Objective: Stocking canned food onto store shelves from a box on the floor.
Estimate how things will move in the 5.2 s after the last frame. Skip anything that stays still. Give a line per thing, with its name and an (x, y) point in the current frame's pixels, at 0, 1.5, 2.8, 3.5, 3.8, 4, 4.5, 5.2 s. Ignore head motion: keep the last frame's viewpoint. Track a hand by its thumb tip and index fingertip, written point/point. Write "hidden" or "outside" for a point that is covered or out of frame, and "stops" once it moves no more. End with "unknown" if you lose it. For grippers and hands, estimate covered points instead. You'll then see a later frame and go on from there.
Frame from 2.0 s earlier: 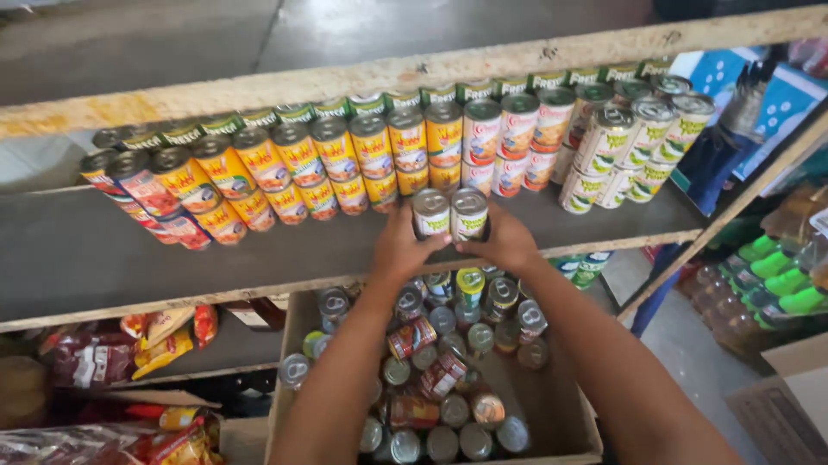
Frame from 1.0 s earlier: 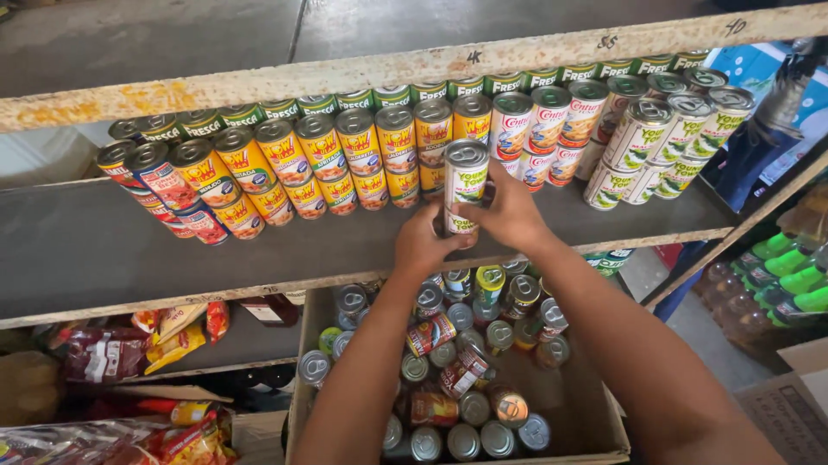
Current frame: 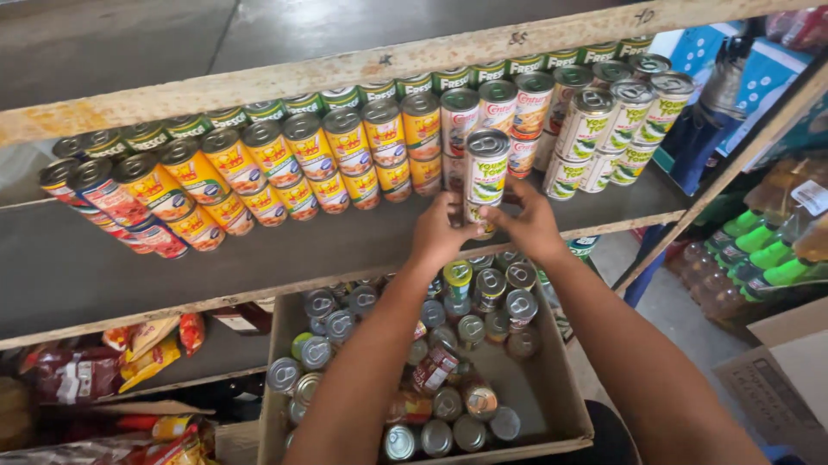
white Young's Town mackerel can: (481, 217) (522, 174) stops
white Young's Town mackerel can: (486, 167) (533, 129) (542, 134) stops
maroon-label can: (435, 369) (435, 369) (435, 369) (432, 348) (414, 350) (401, 363) (424, 345) (387, 357)
red-orange label can: (477, 397) (477, 397) (477, 397) (477, 369) (476, 358) (481, 361) (505, 369) (534, 380)
left hand: (482, 229)/(462, 201) (521, 188)/(504, 163) (511, 207)/(504, 199) (432, 375)/(440, 339) (423, 367)/(404, 344) (419, 378)/(392, 341) (442, 356)/(414, 328) (403, 371)/(388, 336)
right hand: (481, 213)/(491, 178) (525, 194)/(540, 178) (545, 204)/(546, 199) (480, 415)/(457, 372) (483, 362)/(479, 333) (489, 348)/(484, 334) (493, 372)/(507, 359) (448, 377)/(457, 366)

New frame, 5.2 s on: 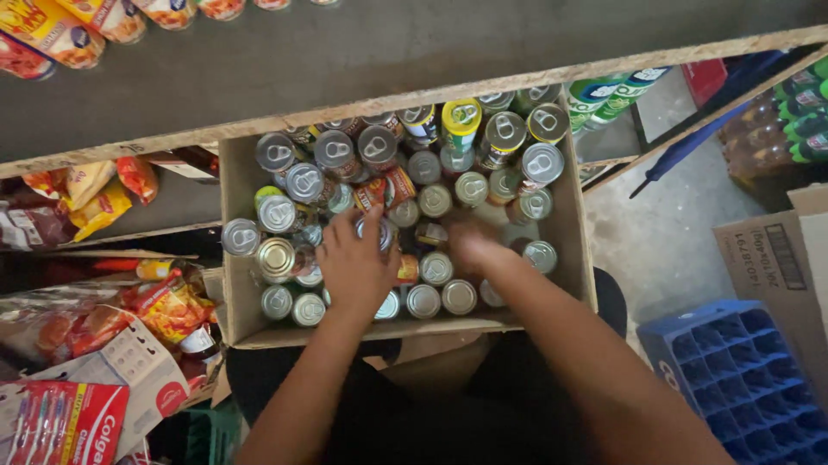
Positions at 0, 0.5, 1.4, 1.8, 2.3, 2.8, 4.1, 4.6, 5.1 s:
green Young's Town sardine can: hidden (460, 182) (476, 207) (460, 123) (418, 43) (405, 31) (421, 35) (431, 33) (436, 44)
green Young's Town sardine can: hidden hidden (534, 204) (558, 117) (499, 24) (488, 45) (489, 47) (507, 31) outside
maroon-label can: (374, 234) (408, 260) stops
left hand: (394, 248)/(377, 208) (466, 200)/(472, 177) (483, 233)/(476, 183) (470, 127)/(455, 51) (421, 48)/outside (426, 63)/outside (429, 72)/outside (438, 72)/(418, 0) (444, 76)/(417, 3)
right hand: (445, 249)/(456, 238) (476, 268)/(479, 248) (539, 237)/(536, 183) (571, 135)/(549, 85) (464, 58)/outside (484, 96)/outside (496, 97)/(489, 31) (493, 76)/outside outside

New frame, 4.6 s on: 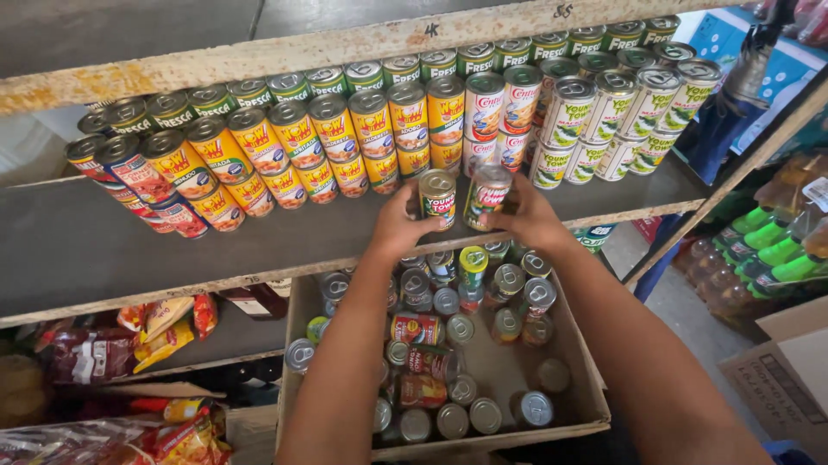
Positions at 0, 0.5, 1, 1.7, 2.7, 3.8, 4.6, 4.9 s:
green Young's Town sardine can: (437, 200) (440, 206) (442, 207) (497, 192) (518, 170) stops
green Young's Town sardine can: (486, 198) (448, 157) (441, 158) (502, 143) (527, 128) hidden hidden hidden
green Young's Town sardine can: hidden hidden hidden hidden hidden (346, 299) (366, 313) (424, 329)
maroon-label can: (431, 360) (431, 360) (431, 360) (431, 360) hidden (463, 327) hidden hidden
left hand: (445, 222)/(429, 183) (449, 225)/(428, 185) (450, 223)/(432, 184) (492, 204)/(482, 180) (495, 189)/(493, 177) (382, 343)/(383, 320) (377, 331)/(369, 298) (441, 342)/(427, 309)
right hand: (481, 223)/(490, 181) (450, 184)/(452, 134) (447, 191)/(442, 137) (510, 200)/(519, 181) (523, 179)/(535, 177) (464, 352)/(459, 316) (437, 359)/(432, 322) (426, 365)/(425, 320)

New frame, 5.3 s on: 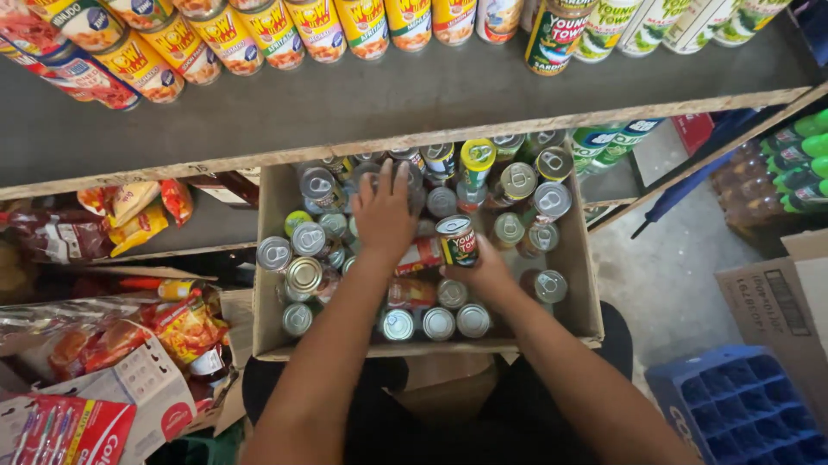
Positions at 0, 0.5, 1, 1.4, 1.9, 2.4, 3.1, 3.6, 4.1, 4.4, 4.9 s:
green Young's Town sardine can: (458, 243) (474, 226) (501, 91) (471, 79) (498, 29) (425, 21) (429, 23) (481, 18) (430, 90) (424, 92) (430, 101)
green Young's Town sardine can: (399, 185) (431, 217) (430, 85) (410, 82) (419, 86) (422, 102) (423, 105) (408, 76) (351, 55) (350, 19) (415, 26)
left hand: (412, 207)/(404, 164) (448, 231)/(426, 203) (446, 90)/(421, 38) (431, 89)/(386, 33) (429, 115)/(405, 63) (431, 121)/(410, 65) (430, 120)/(408, 60) (435, 104)/(386, 57) (381, 69)/(341, 40) (380, 44)/(344, 9) (435, 67)/(388, 0)
right hand: (441, 271)/(453, 238) (457, 251)/(469, 222) (463, 132)/(503, 79) (442, 121)/(498, 46) (460, 70)/(494, 15) (402, 80)/outside (401, 81)/(438, 0) (435, 58)/outside (408, 130)/(454, 52) (396, 131)/(444, 58) (404, 132)/(442, 75)

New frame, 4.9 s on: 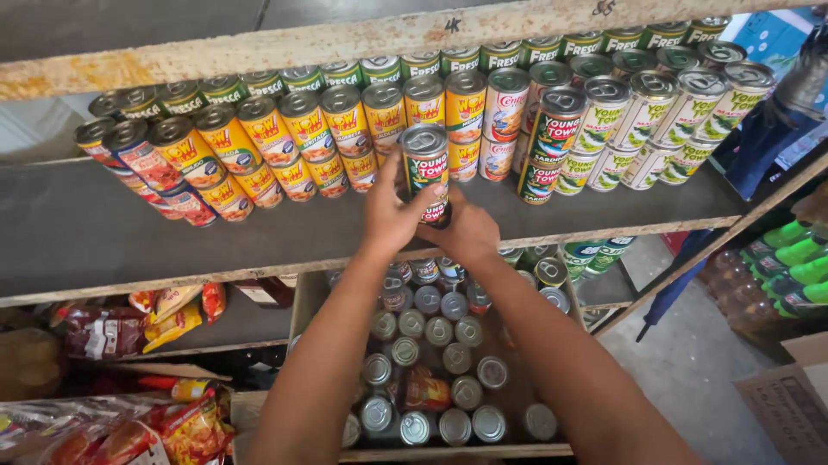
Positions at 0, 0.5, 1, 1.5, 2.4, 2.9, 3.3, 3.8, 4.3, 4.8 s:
green Young's Town sardine can: (435, 209) (432, 212) (465, 196) (497, 181) (502, 173) stops
green Young's Town sardine can: (424, 161) (427, 162) (469, 146) (508, 130) stops
green Young's Town sardine can: hidden hidden hidden hidden (342, 279) (333, 285) (355, 300) (390, 330) (411, 322) (447, 241)
green Young's Town sardine can: hidden hidden hidden hidden hidden hidden hidden hidden (368, 315) (400, 234)
left hand: (439, 188)/(404, 144) (435, 208)/(415, 173) (472, 197)/(454, 162) (505, 184)/(484, 152) (433, 238)/(432, 223) (348, 298)/(329, 266) (367, 311)/(360, 287) (343, 346)/(324, 314) (380, 333)/(355, 290) (415, 247)/(389, 198)
right hand: (414, 234)/(444, 191) (426, 235)/(449, 189) (468, 218)/(487, 204) (507, 212)/(529, 184) (474, 269)/(475, 258) (400, 358)/(398, 328) (380, 347)/(389, 304) (388, 360)/(402, 335) (419, 334)/(410, 312) (444, 262)/(447, 231)

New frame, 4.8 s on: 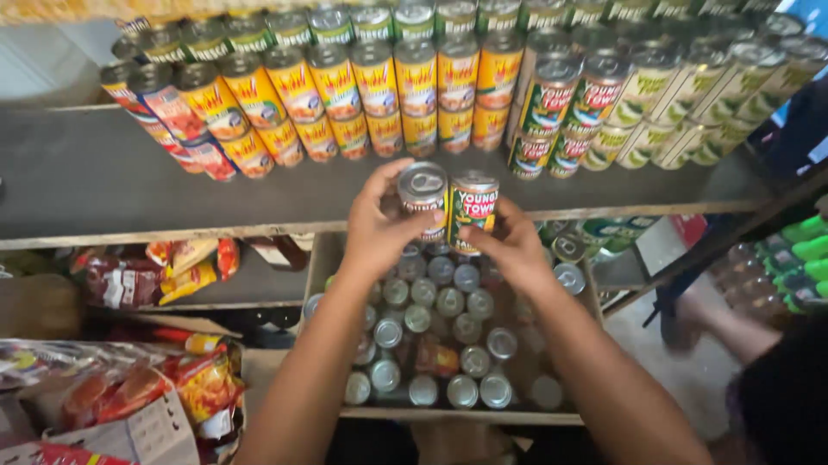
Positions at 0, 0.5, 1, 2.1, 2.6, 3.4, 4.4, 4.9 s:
green Young's Town sardine can: (472, 212) (472, 169) (477, 118) (453, 113) (497, 98) (496, 86) hidden hidden
green Young's Town sardine can: (423, 201) (423, 170) (431, 171) (449, 164) (485, 154) (487, 141) stops
dark pull-tab can: hidden hidden hidden hidden hidden hidden (395, 244) (439, 281)
left hand: (438, 216)/(414, 164) (439, 177)/(409, 137) (441, 198)/(421, 152) (459, 188)/(434, 148) (493, 172)/(470, 139) (489, 162)/(469, 127) (396, 267)/(380, 239) (447, 297)/(428, 271)
right hand: (464, 234)/(468, 202) (459, 195)/(475, 153) (459, 152)/(479, 111) (474, 177)/(484, 154) (498, 175)/(518, 151) (490, 182)/(510, 136) (438, 329)/(438, 297) (436, 313)/(460, 268)

